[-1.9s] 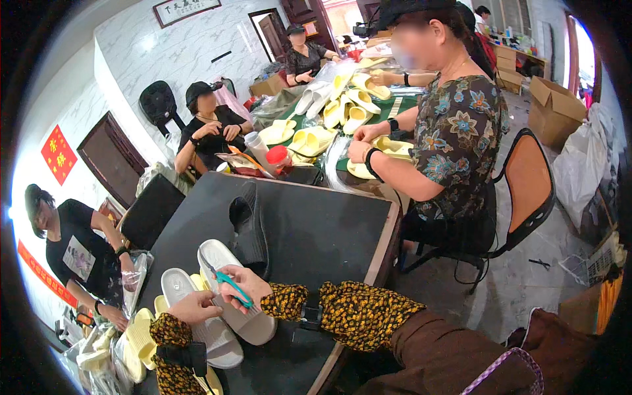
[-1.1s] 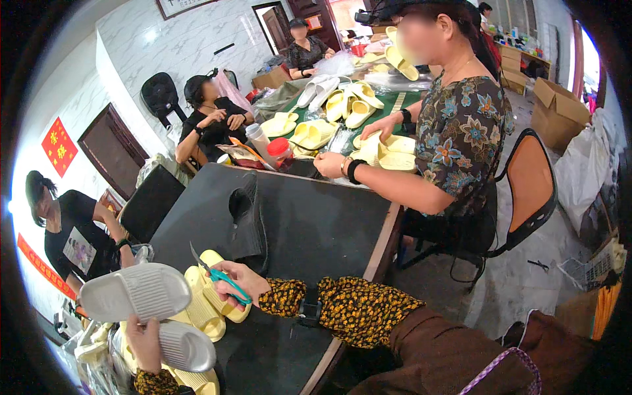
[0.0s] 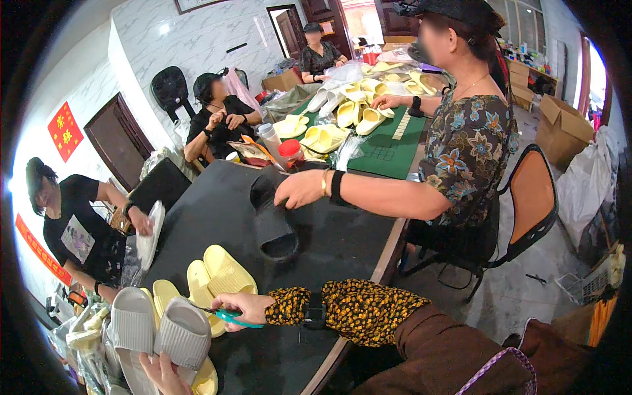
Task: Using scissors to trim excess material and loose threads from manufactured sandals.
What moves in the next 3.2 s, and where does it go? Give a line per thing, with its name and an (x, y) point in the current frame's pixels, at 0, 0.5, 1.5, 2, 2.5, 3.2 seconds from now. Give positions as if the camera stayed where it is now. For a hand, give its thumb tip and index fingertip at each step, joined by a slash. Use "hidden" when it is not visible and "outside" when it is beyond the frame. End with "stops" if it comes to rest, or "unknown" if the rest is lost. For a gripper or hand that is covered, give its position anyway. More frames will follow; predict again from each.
teal-handled scissors: (222, 314) (227, 309) (237, 299) (232, 289) (237, 266) (261, 235)
grey ribbed sandal: (133, 336) (138, 324) (161, 319) (175, 299) (183, 298) (222, 294)
grey ribbed sandal: (181, 341) (188, 311) (206, 321) (215, 332) (223, 338) (245, 381)
left hand: (164, 355)/(157, 350) (176, 335)/(162, 323) (195, 328)/(172, 310) (211, 333)/(195, 308) (214, 336)/(201, 310) (219, 370)/(217, 346)
right hand: (227, 326)/(212, 307) (230, 320)/(219, 300) (239, 311)/(231, 292) (235, 305)/(228, 281) (234, 279)/(235, 258) (254, 249)/(254, 227)

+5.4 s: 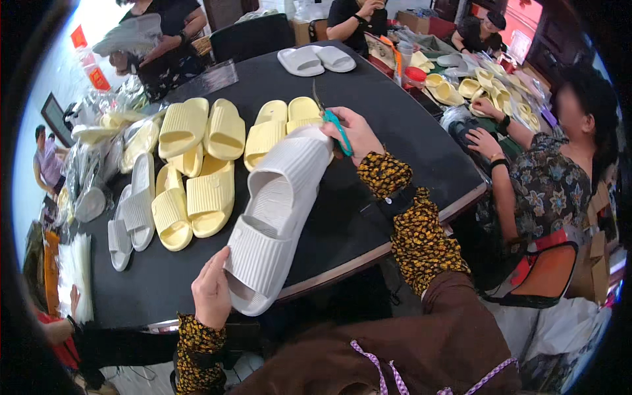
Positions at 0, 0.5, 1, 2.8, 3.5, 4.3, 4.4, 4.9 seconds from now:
teal-handled scissors: (329, 118) (317, 118) (351, 100) (344, 106) (327, 119) (326, 125) (325, 125) (334, 122)
grey ribbed sandal: (289, 183) (294, 116) (320, 108) (408, 139) stops
grey ribbed sandal: (261, 259) (270, 187) (284, 172) (353, 146) stops
left hand: (218, 270)/(223, 251) (236, 198)/(240, 169) (249, 151)/(243, 143) (214, 269)/(217, 253) (159, 262)/(178, 245) (195, 359)/(215, 347) outside/(222, 384) (292, 378)/(292, 362)
right hand: (322, 126)/(322, 116) (316, 119)/(319, 110) (344, 97)/(349, 96) (336, 106)/(352, 95) (317, 124)/(329, 108) (318, 132)/(327, 115) (320, 130)/(327, 112) (324, 131)/(332, 112)

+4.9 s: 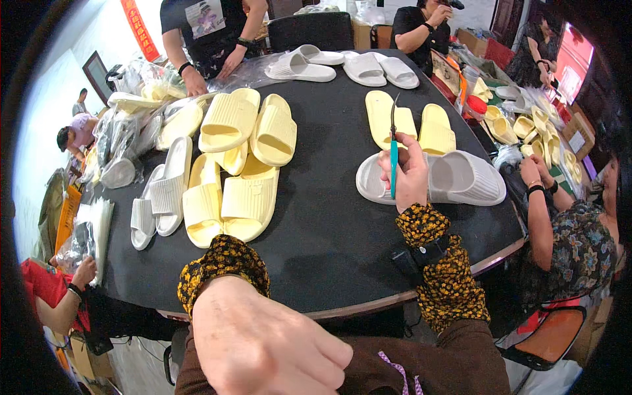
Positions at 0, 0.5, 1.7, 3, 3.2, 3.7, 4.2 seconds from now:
teal-handled scissors: (394, 148) (392, 149) (390, 150) (365, 163) (364, 164) (347, 179) (324, 203)
yellow ribbed sandal: (229, 119) (229, 119) (279, 140) (316, 224) (314, 223) (306, 225) (309, 243)
yellow ribbed sandal: hidden hidden (233, 140) (297, 167) (295, 167) (293, 168) (305, 190)
thin clear plastic tie: hidden hidden hidden hidden (255, 213) (248, 203) (277, 214)
left hand: outside (265, 202)/(271, 196) (249, 183)/(259, 179) (252, 231)/(257, 215) (254, 220)/(260, 210) (239, 203)/(245, 200) (273, 220)/(273, 214)
right hand: (381, 156)/(392, 136) (379, 157)/(389, 137) (379, 158)/(389, 136) (357, 175)/(364, 152) (355, 176)/(362, 152) (347, 194)/(346, 164) (341, 214)/(325, 186)

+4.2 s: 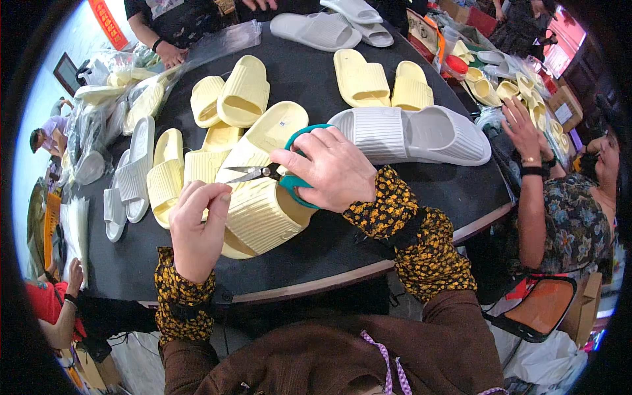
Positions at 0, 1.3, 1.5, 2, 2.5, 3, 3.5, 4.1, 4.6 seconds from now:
teal-handled scissors: (278, 172) (260, 181) (266, 177) (298, 142) (298, 147) (297, 143) (289, 147) (282, 168) (301, 133)
yellow ribbed sandal: (269, 217) (264, 224) (268, 227) (297, 232) stops
thin clear plastic tie: (227, 190) (209, 200) (211, 207) (158, 268) hidden hidden hidden hidden hidden
left hand: (223, 197)/(223, 190) (200, 207)/(198, 206) (200, 209)/(198, 208) (121, 254)/(123, 250) (153, 319)/(153, 320) (190, 315)/(188, 311) (232, 319)/(231, 312) (267, 278)/(267, 254) (285, 228)/(288, 188)
right hand: (301, 182)/(277, 153) (285, 190)/(263, 165) (289, 185)/(271, 161) (302, 153)/(293, 127) (304, 157)/(295, 133) (293, 158)/(290, 128) (291, 162)/(286, 135) (282, 178)/(273, 152) (304, 149)/(305, 119)

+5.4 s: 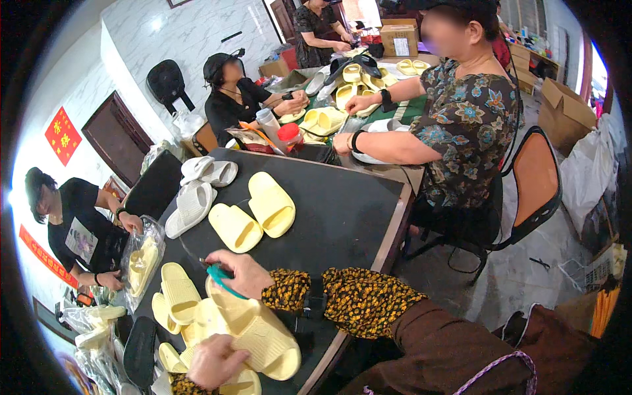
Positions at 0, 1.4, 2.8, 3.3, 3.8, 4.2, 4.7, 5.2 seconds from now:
teal-handled scissors: (215, 272) (219, 286) (216, 274) (216, 276) (218, 274) (233, 265) (232, 265) (241, 232)
yellow ribbed sandal: (255, 331) (178, 288) (206, 301) (208, 305) (208, 308) (205, 291) (226, 273) (199, 259)
yellow ribbed sandal: (223, 354) (125, 292) (170, 273) (175, 273) (180, 274) (170, 261) (196, 242) (156, 237)
left hand: (247, 358)/(232, 349) (161, 311)/(141, 296) (185, 304)/(177, 289) (189, 305)/(180, 289) (189, 305)/(180, 288) (187, 285)/(184, 273) (208, 251)/(206, 246) (166, 265)/(165, 248)
right hand: (213, 282)/(209, 259) (225, 297)/(214, 278) (225, 285)/(215, 264) (223, 289)/(213, 265) (223, 287)/(213, 263) (226, 275)/(220, 245) (226, 276)/(221, 247) (230, 243)/(236, 217)

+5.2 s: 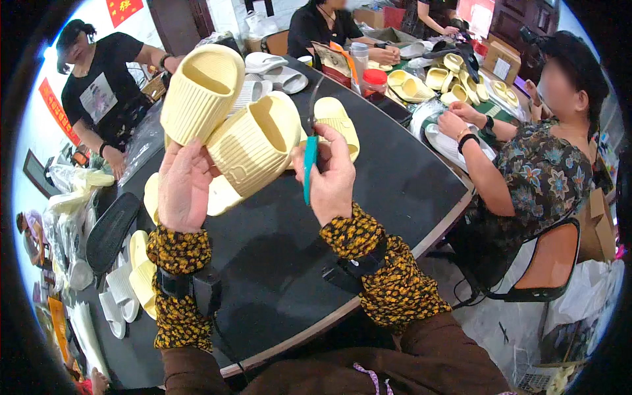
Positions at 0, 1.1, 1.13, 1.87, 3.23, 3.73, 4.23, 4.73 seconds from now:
teal-handled scissors: (311, 146) (289, 144) (281, 147) (240, 182) (278, 163) (261, 177) (263, 181) (260, 187)
yellow ribbed sandal: (247, 153) (157, 344) (159, 343) (195, 336) (334, 176) (324, 176) stops
yellow ribbed sandal: (199, 104) (244, 208) (241, 210) (209, 275) (352, 145) (362, 141) stops
left hand: (195, 142)/(203, 122) (174, 331)/(172, 317) (176, 331)/(173, 315) (201, 344)/(183, 318) (286, 179)/(287, 176) (251, 216)/(251, 212) outside outside
right hand: (293, 152)/(313, 126) (278, 153)/(286, 123) (266, 165)/(273, 133) (235, 203)/(228, 177) (266, 176)/(275, 149) (250, 188)/(260, 160) (253, 193)/(263, 169) (252, 196)/(261, 172)

